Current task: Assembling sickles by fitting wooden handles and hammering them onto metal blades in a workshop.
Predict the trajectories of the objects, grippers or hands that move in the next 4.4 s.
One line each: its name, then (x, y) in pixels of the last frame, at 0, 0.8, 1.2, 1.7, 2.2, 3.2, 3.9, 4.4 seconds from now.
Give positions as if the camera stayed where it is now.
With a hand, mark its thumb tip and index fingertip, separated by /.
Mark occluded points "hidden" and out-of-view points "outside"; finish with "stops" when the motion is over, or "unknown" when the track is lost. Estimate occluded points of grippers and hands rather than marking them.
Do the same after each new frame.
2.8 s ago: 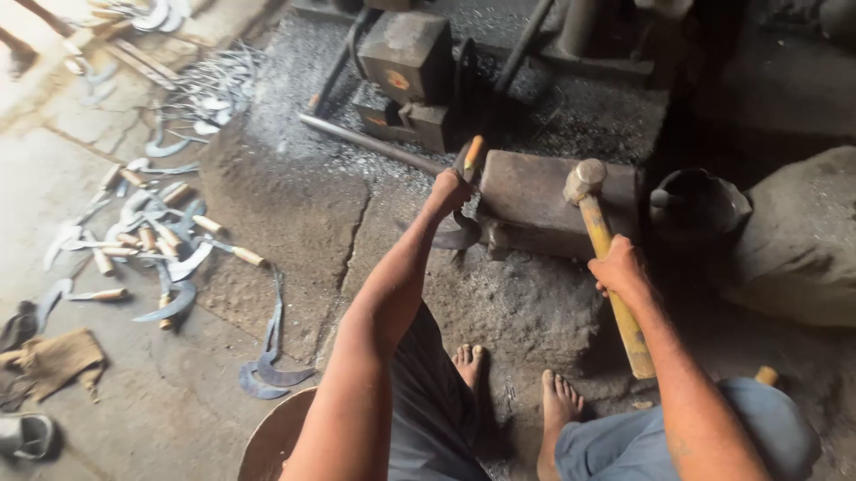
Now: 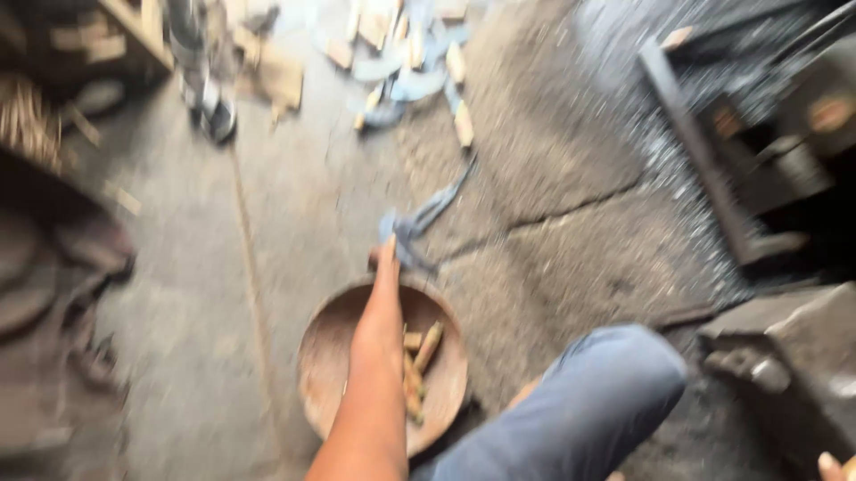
curved sickle blade with long tang: (408, 234) (432, 234) outside (843, 381) (855, 388) (845, 399) (840, 423) (811, 463)
left hand: (396, 229)/(381, 249) (429, 220)/(425, 217) (849, 322)/(838, 305) (811, 404)/(798, 406) (821, 401)/(804, 405) (813, 409)/(797, 416) (803, 424)/(823, 409) (773, 453)/(791, 446)

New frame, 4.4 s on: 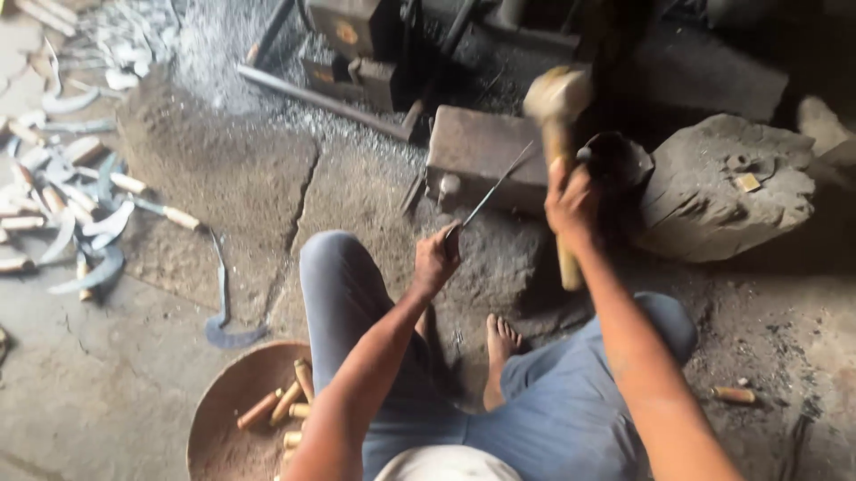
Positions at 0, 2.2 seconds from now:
left hand: (455, 233)/(458, 221) (326, 437)/(310, 413)

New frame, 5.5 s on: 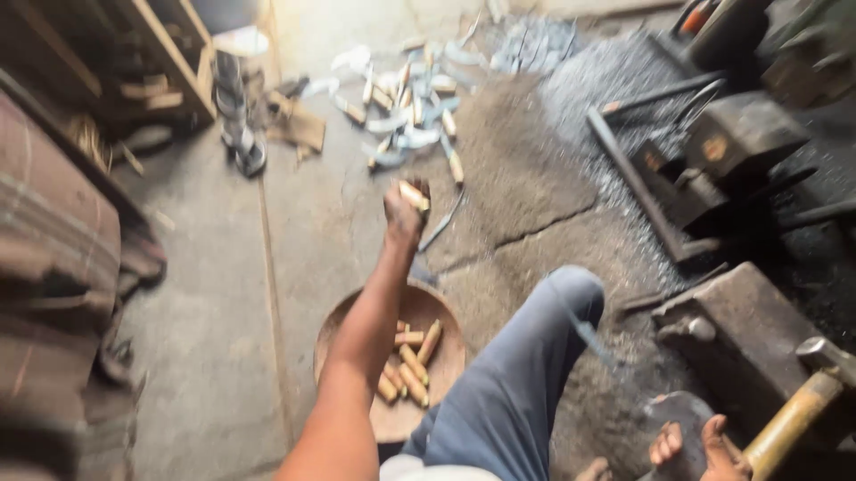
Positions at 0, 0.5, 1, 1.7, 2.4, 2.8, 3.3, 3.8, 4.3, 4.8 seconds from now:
curved sickle blade with long tang: hidden hidden (623, 384) (605, 391) (419, 172) (416, 174) (415, 179) (414, 188) (509, 222) (677, 359)
short wooden handle: (415, 198) (452, 245) (463, 250) (537, 348) (407, 199) (403, 202) (400, 206) (396, 214) (469, 241) (644, 327)
left hand: (392, 179)/(409, 184) (434, 221)/(451, 226) (451, 219)/(462, 228) (571, 352)/(594, 333) (387, 165)/(386, 172) (382, 168)/(382, 173) (381, 173)/(381, 181) (379, 179)/(378, 189) (473, 194)/(481, 198) (702, 298)/(697, 304)

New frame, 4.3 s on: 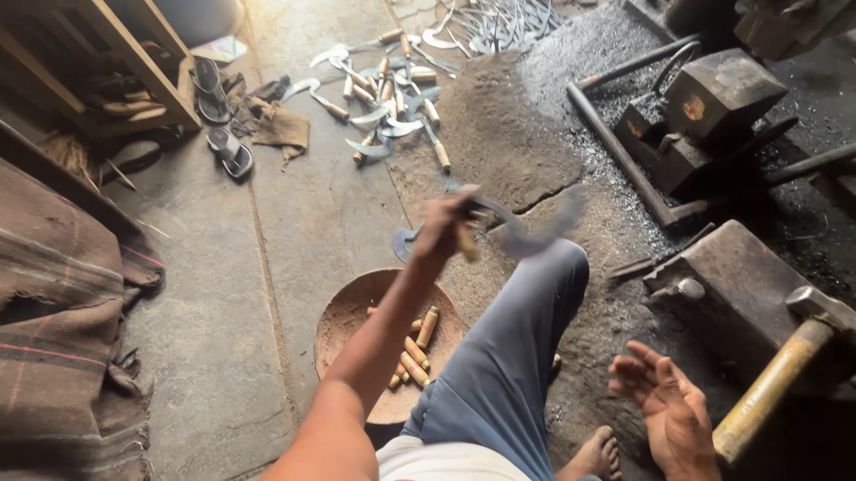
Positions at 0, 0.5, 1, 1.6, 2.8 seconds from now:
curved sickle blade with long tang: (506, 218) (690, 355) (733, 411) (707, 411) (667, 368)
short wooden handle: (465, 240) (654, 321) (591, 246) (577, 240) (606, 227)
left hand: (466, 192)/(475, 195) (715, 289)/(710, 294) (585, 216)/(607, 227) (564, 217)/(585, 223) (604, 191)/(601, 204)
right hand: (663, 362)/(632, 349) (791, 415)/(739, 395) outside outside (729, 415)/(717, 428)

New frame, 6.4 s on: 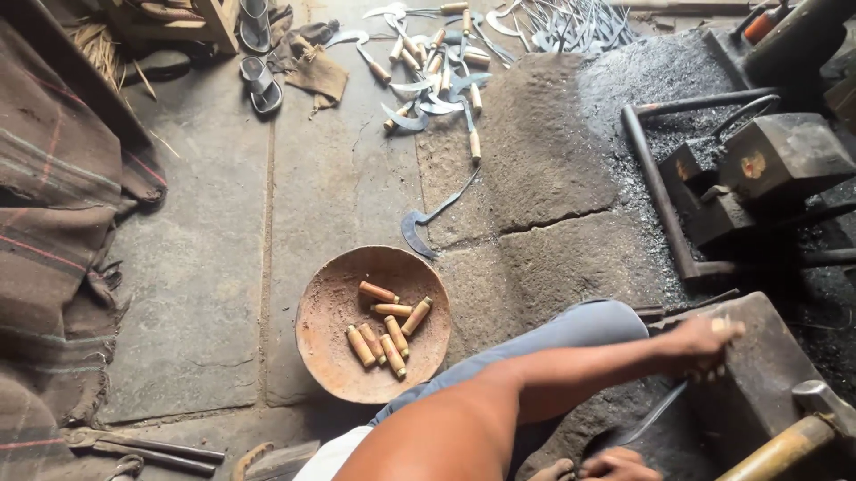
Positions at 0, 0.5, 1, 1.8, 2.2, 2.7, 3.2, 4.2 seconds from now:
hammer with yellow wooden handle: (786, 448) (786, 448) outside outside outside outside outside hidden
curved sickle blade with long tang: (649, 418) (683, 394) (783, 409) (744, 408) (727, 424) (708, 422) (702, 435) (691, 460)
short wooden handle: (713, 345) (687, 284) (820, 348) (788, 384) (768, 411) stops
left hand: (743, 329)/(728, 358) (705, 255)/(705, 274) (831, 374)/(838, 360) (791, 411)/(753, 389) (779, 443)/(740, 421) (760, 431)/(746, 419) (762, 439)/(765, 438) (780, 406)/(747, 411)

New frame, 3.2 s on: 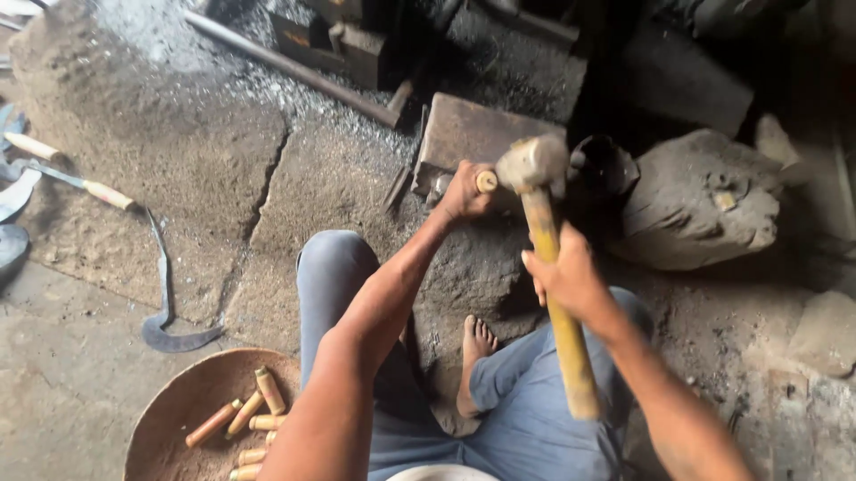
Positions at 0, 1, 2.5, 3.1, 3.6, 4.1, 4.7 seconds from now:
hammer with yellow wooden handle: (550, 254) outside (753, 423) outside (599, 225) (670, 260) (557, 182)
curved sickle blade with long tang: (474, 238) (486, 256) (505, 295) (505, 295) (505, 295) (505, 295) (466, 266)
short wooden handle: (486, 183) (487, 170) (507, 206) (507, 206) (507, 206) (507, 206) (493, 188)
short metal pipe: (397, 190) (397, 190) (446, 113) (536, 141) (519, 157) (367, 174) (294, 162)
left hand: (502, 186)/(503, 183) (494, 141)/(487, 163) (445, 133)/(441, 129) (529, 156)/(523, 147) (513, 171)/(517, 163) (425, 172)/(411, 181) (493, 183)/(481, 188)
right hand: (521, 253)/(532, 241) (630, 418)/(666, 425) (607, 411)/(631, 406) (829, 409)/(836, 408) (546, 232)/(558, 243) (576, 285)/(585, 285) (529, 199)/(544, 202)

